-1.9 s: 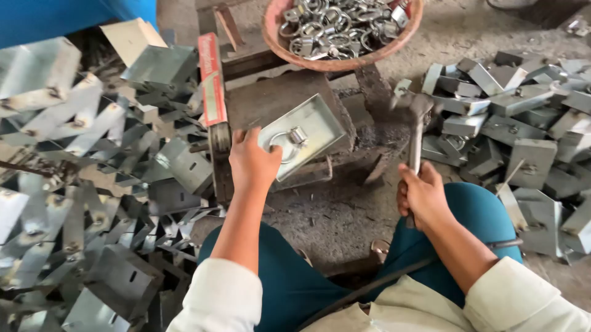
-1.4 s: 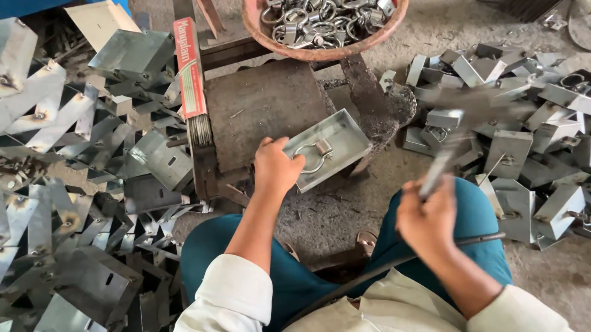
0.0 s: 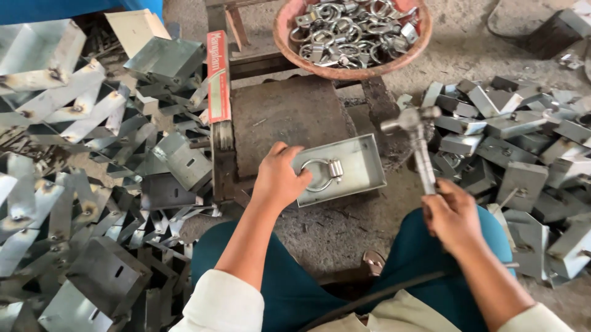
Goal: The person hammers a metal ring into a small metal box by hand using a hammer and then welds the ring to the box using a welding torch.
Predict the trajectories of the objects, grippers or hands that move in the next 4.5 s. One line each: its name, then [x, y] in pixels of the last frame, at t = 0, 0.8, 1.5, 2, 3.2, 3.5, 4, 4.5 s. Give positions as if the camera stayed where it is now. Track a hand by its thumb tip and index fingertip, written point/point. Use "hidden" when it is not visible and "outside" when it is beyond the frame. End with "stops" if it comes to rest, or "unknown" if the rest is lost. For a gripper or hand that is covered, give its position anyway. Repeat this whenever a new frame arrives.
ball-peen hammer: [420, 155] [398, 126] [425, 135] stops
small sheet-metal box: [340, 170] [301, 126] stops
red and black welding electrode holder: hidden hidden hidden [557, 222] [438, 183] [441, 182] [436, 180] [441, 176]
left hand: [306, 171]/[300, 147] [280, 170]/[270, 155] [271, 164]/[265, 153] [298, 199]/[294, 188] [311, 211]/[308, 207] stops
right hand: [426, 195]/[426, 197] [404, 165]/[413, 147] [504, 268]/[488, 286] [537, 193]/[530, 185] [407, 229]/[447, 180] [408, 226]/[449, 177] [406, 225]/[445, 177] [409, 220]/[445, 175]

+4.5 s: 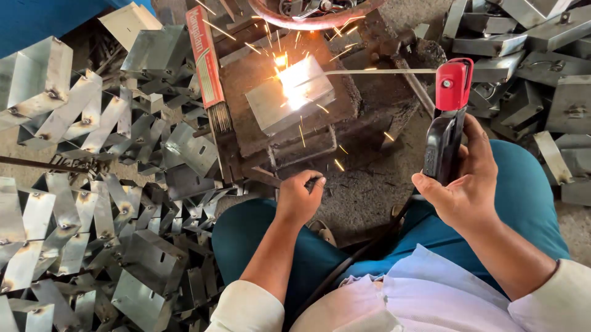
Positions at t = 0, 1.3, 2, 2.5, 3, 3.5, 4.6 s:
red and black welding electrode holder: [448, 120] [445, 125] [434, 128] [432, 130] [442, 127] [432, 131] [433, 129]
right hand: [415, 176]/[455, 116] [410, 182]/[458, 123] stops

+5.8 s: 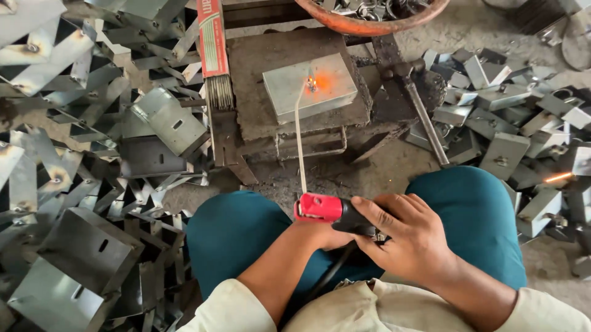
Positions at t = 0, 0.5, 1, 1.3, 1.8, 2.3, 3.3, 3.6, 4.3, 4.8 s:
small sheet-metal box: [309, 88] [309, 88] [309, 88] [309, 88] [309, 88] [309, 88] [309, 88] [304, 79] [331, 125] outside
red and black welding electrode holder: [342, 214] [345, 204] [351, 200] [351, 201] [352, 199] [350, 201] [545, 198] [515, 217] [464, 249] [464, 249]
left hand: [355, 234]/[352, 226] [356, 230]/[366, 218] [364, 225]/[375, 216] [361, 225]/[371, 218] [361, 223]/[371, 217] [363, 223]/[370, 218] [283, 131]/[258, 88] [275, 120]/[254, 47] [327, 138]/[349, 99] [515, 168]/[557, 124]
right hand: [363, 236]/[354, 198] [356, 232]/[355, 189] [359, 228]/[362, 184] [357, 229]/[360, 185] [359, 227]/[363, 182] [366, 226]/[362, 185] [527, 191]/[525, 194] [480, 251]/[473, 253] [478, 256]/[467, 255] [519, 249]/[510, 248]

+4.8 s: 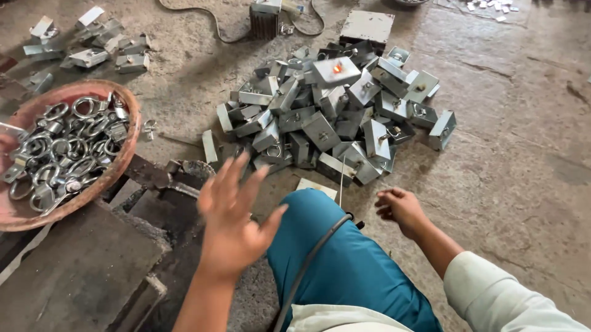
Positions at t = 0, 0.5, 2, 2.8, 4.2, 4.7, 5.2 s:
metal ring with bracket: hidden hidden hidden hidden [96, 213] outside outside
right hand: [380, 193]/[378, 196] [270, 199]/[270, 200] [187, 283]/[189, 286] [170, 300]/[173, 297] [182, 290]/[181, 298] [171, 302]/[165, 331] outside

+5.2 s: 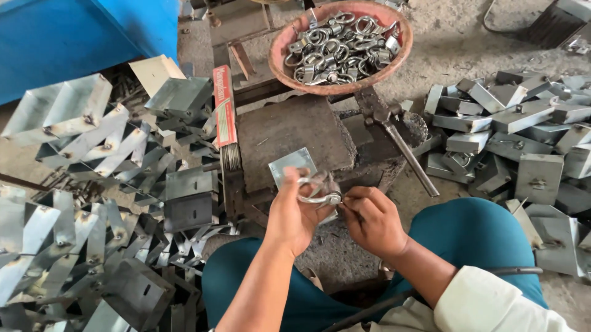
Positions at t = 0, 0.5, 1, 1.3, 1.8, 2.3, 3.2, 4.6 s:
ball-peen hammer: [403, 148] [396, 135] [405, 126] [424, 95] [417, 184] [443, 185] [416, 143] [396, 139]
small sheet-metal box: [297, 175] [297, 175] [297, 175] [297, 178] [302, 182] [308, 182] [308, 183] [296, 143]
metal ring with bracket: [319, 193] [291, 167] [299, 160] [304, 165] [302, 166] [303, 168] [307, 170] hidden
left hand: [291, 175]/[309, 174] [288, 152]/[289, 149] [297, 148]/[298, 144] [301, 152]/[297, 146] [299, 150]/[296, 145] [301, 155]/[299, 148] [300, 155]/[299, 145] [313, 186]/[307, 175]
right hand: [346, 206]/[348, 202] [401, 156]/[414, 140] [405, 150]/[412, 141] [406, 132]/[414, 132] [367, 181]/[363, 159] [394, 160]/[405, 126] [414, 173]/[426, 145] [404, 157]/[400, 139]

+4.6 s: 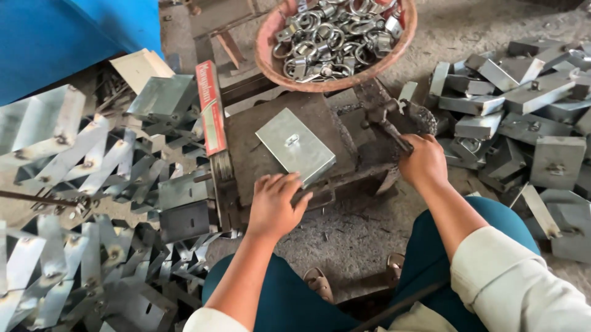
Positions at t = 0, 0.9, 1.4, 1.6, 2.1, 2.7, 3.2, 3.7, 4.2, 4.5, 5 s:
ball-peen hammer: [395, 136] [404, 146] stops
red and black welding electrode holder: hidden hidden [581, 231] outside [431, 202] [412, 210] stops
left hand: [307, 195]/[300, 184] [282, 146]/[279, 141] [276, 144]/[274, 141] [274, 142]/[273, 138] [275, 141]/[275, 137] [275, 140]/[275, 137] [276, 141]/[275, 137] [275, 139]/[275, 136] [269, 136]/[266, 133] [272, 138]/[273, 135] [275, 140]/[275, 137]
right hand: [405, 153]/[400, 134] [543, 283]/[551, 269] [560, 270]/[571, 251] [563, 233]/[582, 213] [395, 225]/[423, 200] [380, 238]/[408, 200] [379, 239]/[405, 199] [380, 240]/[407, 202] [380, 238]/[405, 203] [379, 239]/[401, 207] [380, 238]/[405, 198]

